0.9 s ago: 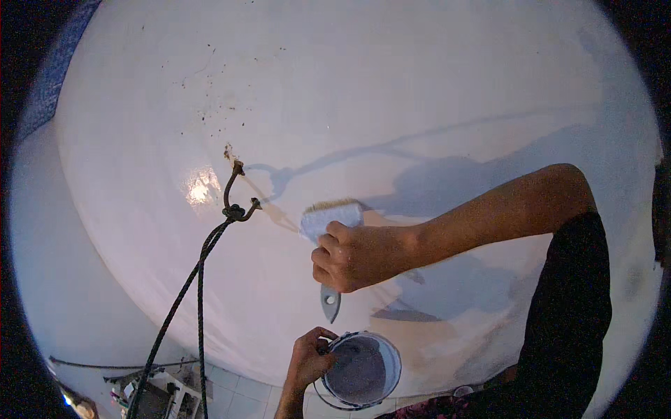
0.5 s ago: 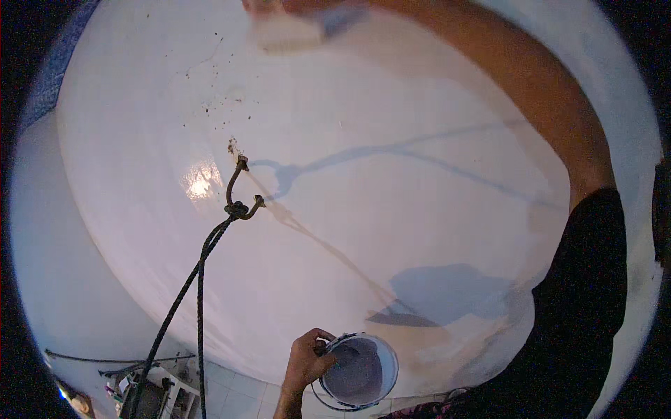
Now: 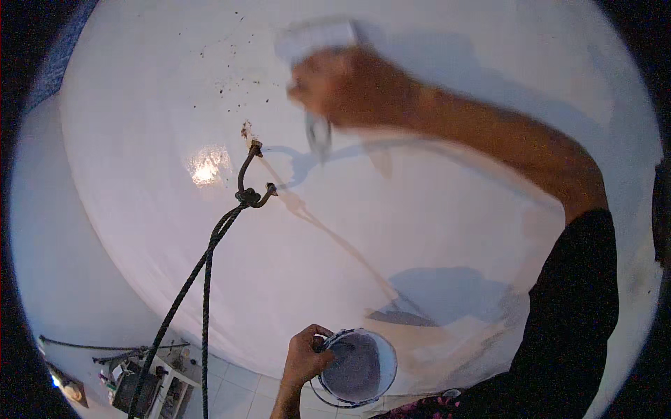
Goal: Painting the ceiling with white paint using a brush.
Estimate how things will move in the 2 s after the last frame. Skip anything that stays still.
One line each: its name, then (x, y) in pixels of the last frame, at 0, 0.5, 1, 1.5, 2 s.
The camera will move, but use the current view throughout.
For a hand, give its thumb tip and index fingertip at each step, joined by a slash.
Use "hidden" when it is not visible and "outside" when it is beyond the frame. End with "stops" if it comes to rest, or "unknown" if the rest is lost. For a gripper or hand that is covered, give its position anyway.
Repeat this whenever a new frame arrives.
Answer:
wide paintbrush with gray handle: (318, 61) (328, 98) outside (368, 235) (414, 337)
small paint bucket: (355, 367) (354, 368) (369, 364) (372, 360) (382, 366)
left hand: (331, 354)/(330, 338) (327, 352)/(328, 337) (339, 353)/(338, 338) (351, 347)/(345, 338) (361, 355)/(354, 345)
right hand: (318, 101)/(316, 94) (325, 112)/(330, 97) outside (370, 272)/(368, 255) (414, 336)/(411, 332)

